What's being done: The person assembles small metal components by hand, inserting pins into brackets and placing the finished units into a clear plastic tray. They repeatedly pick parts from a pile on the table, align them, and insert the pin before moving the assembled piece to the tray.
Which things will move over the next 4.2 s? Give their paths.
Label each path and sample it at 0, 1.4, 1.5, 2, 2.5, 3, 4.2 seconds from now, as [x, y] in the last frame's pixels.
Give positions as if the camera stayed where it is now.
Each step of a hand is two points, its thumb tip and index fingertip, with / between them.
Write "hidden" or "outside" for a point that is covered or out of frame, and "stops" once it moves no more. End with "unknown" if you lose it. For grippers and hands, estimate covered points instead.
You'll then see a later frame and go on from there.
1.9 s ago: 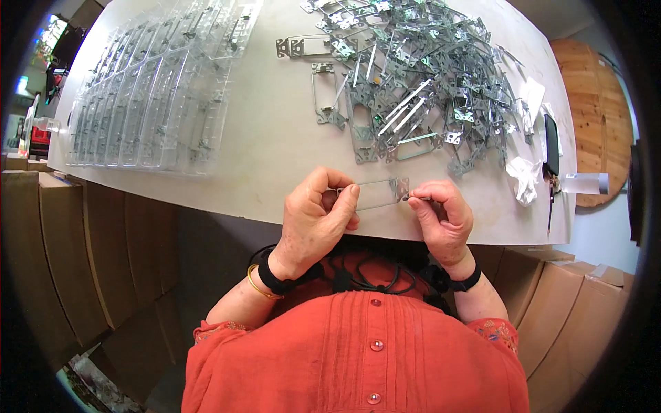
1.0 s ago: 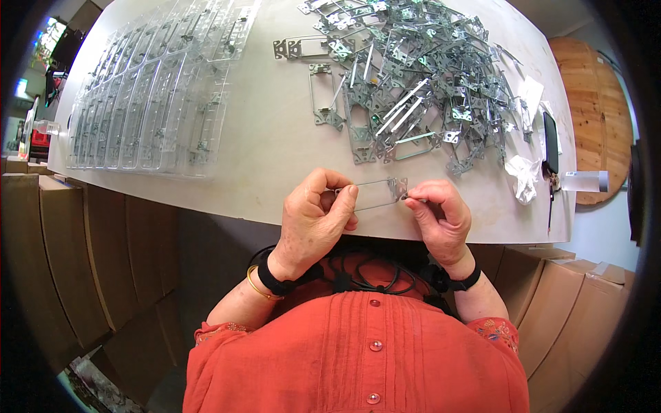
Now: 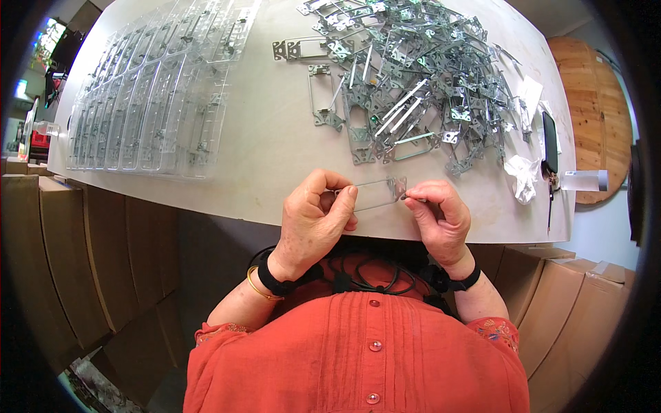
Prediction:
rectangular metal bracket: [370, 194] [376, 194] [378, 195] [377, 193] [381, 195] [369, 189] [388, 183]
thin metal pin: [415, 198] [419, 199] [420, 200] [418, 202] [425, 189] [426, 191] [435, 188]
left hand: [353, 191]/[348, 189] [361, 191]/[357, 191] [361, 190]/[356, 191] [360, 186]/[357, 189] [363, 185]/[356, 181] [392, 207]/[395, 179] [398, 191]/[398, 169]
right hand: [407, 202]/[415, 195] [413, 199]/[418, 195] [413, 201]/[420, 196] [410, 205]/[421, 201] [422, 191]/[428, 188] [420, 194]/[426, 189] [432, 188]/[437, 182]

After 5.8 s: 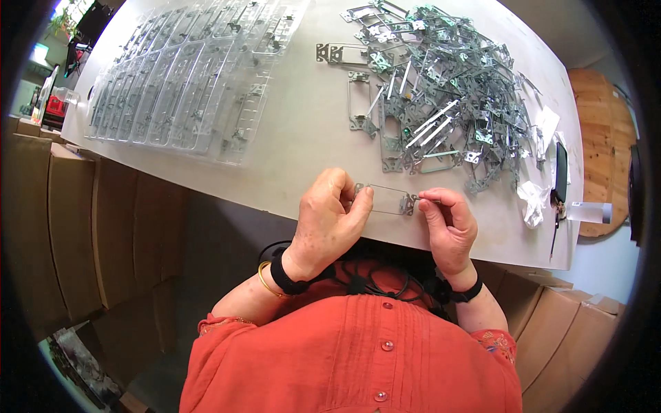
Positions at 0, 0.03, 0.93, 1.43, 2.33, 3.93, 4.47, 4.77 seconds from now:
rectangular metal bracket: [384, 199] [384, 199] [395, 200] [400, 199] [402, 198] [383, 195] stops
left hand: [369, 190]/[349, 199] [369, 189]/[348, 199] [378, 192]/[359, 199] [381, 193]/[365, 197] [384, 192]/[368, 193] [367, 186]/[347, 198] stops
right hand: [423, 204]/[427, 196] [422, 204]/[427, 196] [432, 205]/[433, 199] [436, 203]/[441, 199] [440, 202]/[445, 198] [419, 210]/[425, 205] stops

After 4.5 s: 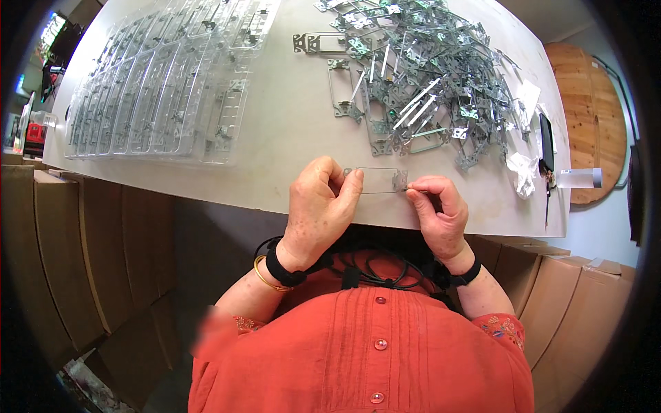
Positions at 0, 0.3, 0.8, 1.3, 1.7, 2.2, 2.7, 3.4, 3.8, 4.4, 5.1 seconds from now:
rectangular metal bracket: [374, 180] [373, 180] [372, 181] [372, 181] [372, 181] [372, 183] [371, 181] [373, 190] [377, 194] [383, 192] [239, 111]
thin metal pin: [417, 190] [417, 190] [416, 190] [415, 191] [414, 193] [413, 195] [420, 193] [423, 190] [422, 190] [429, 186] [436, 180]
left hand: [358, 173]/[340, 187] [357, 172]/[339, 186] [357, 173]/[339, 186] [355, 172]/[337, 187] [355, 171]/[338, 188] [356, 172]/[338, 187] [352, 173]/[337, 186] [336, 205]/[346, 199] [338, 214]/[348, 201] [364, 208]/[362, 197] [205, 154]/[185, 141]
right hand: [411, 192]/[419, 187] [410, 193]/[417, 188] [410, 194]/[417, 189] [409, 193]/[415, 187] [410, 193]/[415, 188] [407, 195]/[415, 190] [414, 194]/[424, 191] [421, 190]/[428, 185] [421, 190]/[428, 184] [428, 184]/[435, 183] [434, 178]/[441, 176]

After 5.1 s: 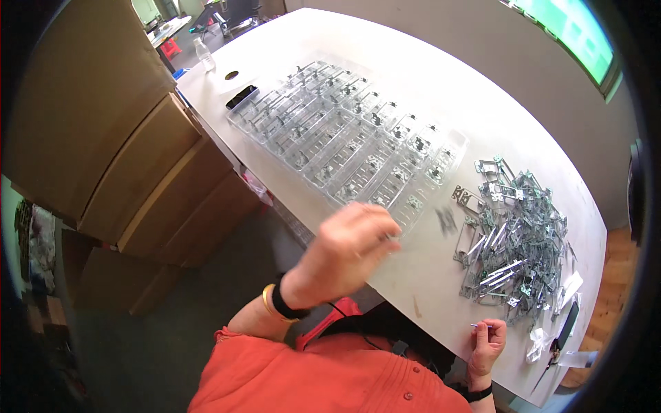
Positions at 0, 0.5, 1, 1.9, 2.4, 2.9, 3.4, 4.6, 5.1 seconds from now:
rectangular metal bracket: [418, 227] [325, 134] [329, 131] [320, 141] [320, 141] hidden hidden hidden hidden
thin metal pin: [480, 325] [480, 323] [480, 322] [481, 323] [484, 319] [494, 303] [501, 298] hidden hidden
left hand: [393, 243]/[394, 230] [316, 137]/[310, 134] [320, 136]/[315, 134] [284, 143]/[297, 134] [271, 186]/[278, 176] [336, 222]/[325, 220] [345, 216]/[344, 214] [360, 202]/[367, 197] [351, 208]/[365, 189]
right hand: [480, 323]/[485, 324] [483, 320]/[485, 321] [481, 320]/[485, 321] [482, 321]/[484, 322] [485, 317]/[488, 318] [496, 300]/[497, 302] [502, 294]/[503, 295] [502, 308]/[504, 310] [508, 306]/[512, 306]

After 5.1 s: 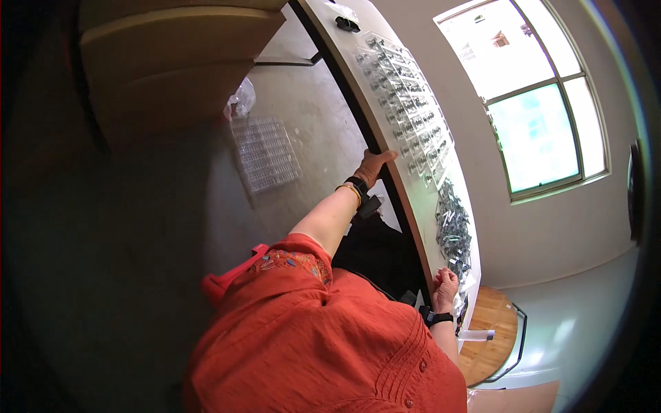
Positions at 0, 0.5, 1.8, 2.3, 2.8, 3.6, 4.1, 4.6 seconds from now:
left hand: [396, 152]/[381, 149] [398, 154]/[379, 150] [401, 155]/[377, 152] [401, 154]/[379, 152] [393, 156]/[379, 152] [371, 159]/[373, 159] [366, 159]/[366, 159] [359, 157]/[357, 158]
right hand: [446, 267]/[446, 269] [447, 267]/[446, 270] [446, 270]/[446, 273] [446, 270]/[446, 273] [442, 269]/[441, 274] [431, 281]/[432, 285] [429, 286]/[428, 289] [426, 287]/[426, 290]

